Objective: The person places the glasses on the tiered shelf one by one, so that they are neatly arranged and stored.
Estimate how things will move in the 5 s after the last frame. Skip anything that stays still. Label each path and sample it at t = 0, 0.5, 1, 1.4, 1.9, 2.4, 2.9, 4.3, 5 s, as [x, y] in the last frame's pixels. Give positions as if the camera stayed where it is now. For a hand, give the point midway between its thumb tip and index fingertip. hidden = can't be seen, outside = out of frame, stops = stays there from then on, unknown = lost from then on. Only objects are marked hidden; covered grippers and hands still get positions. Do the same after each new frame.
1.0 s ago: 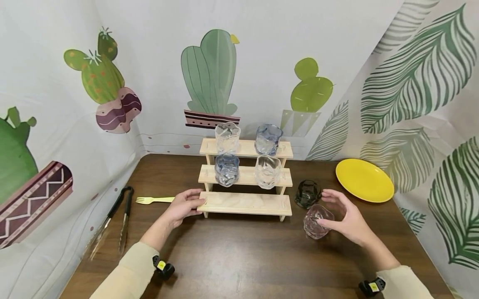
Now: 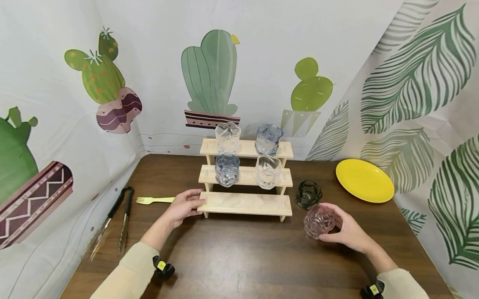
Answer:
pink faceted glass: [319, 222] [319, 222] [315, 221] [304, 217] [276, 213] [249, 208] [232, 204] [227, 203] [226, 203]
right hand: [321, 221] [321, 221] [316, 220] [305, 217] [276, 213] [249, 207] [231, 203] [228, 201] [266, 209]

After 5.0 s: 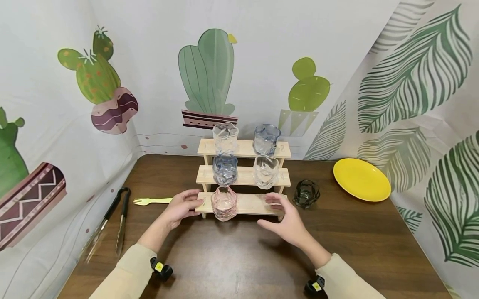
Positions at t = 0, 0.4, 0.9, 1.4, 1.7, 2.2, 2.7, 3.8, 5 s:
dark green faceted glass: [306, 194] [306, 194] [307, 193] [307, 193] [308, 192] [308, 193] [309, 193] [287, 203] [269, 204]
right hand: [264, 209] [298, 196] [311, 189] [308, 190] [308, 191] [308, 192] [309, 192] [285, 202] [267, 203]

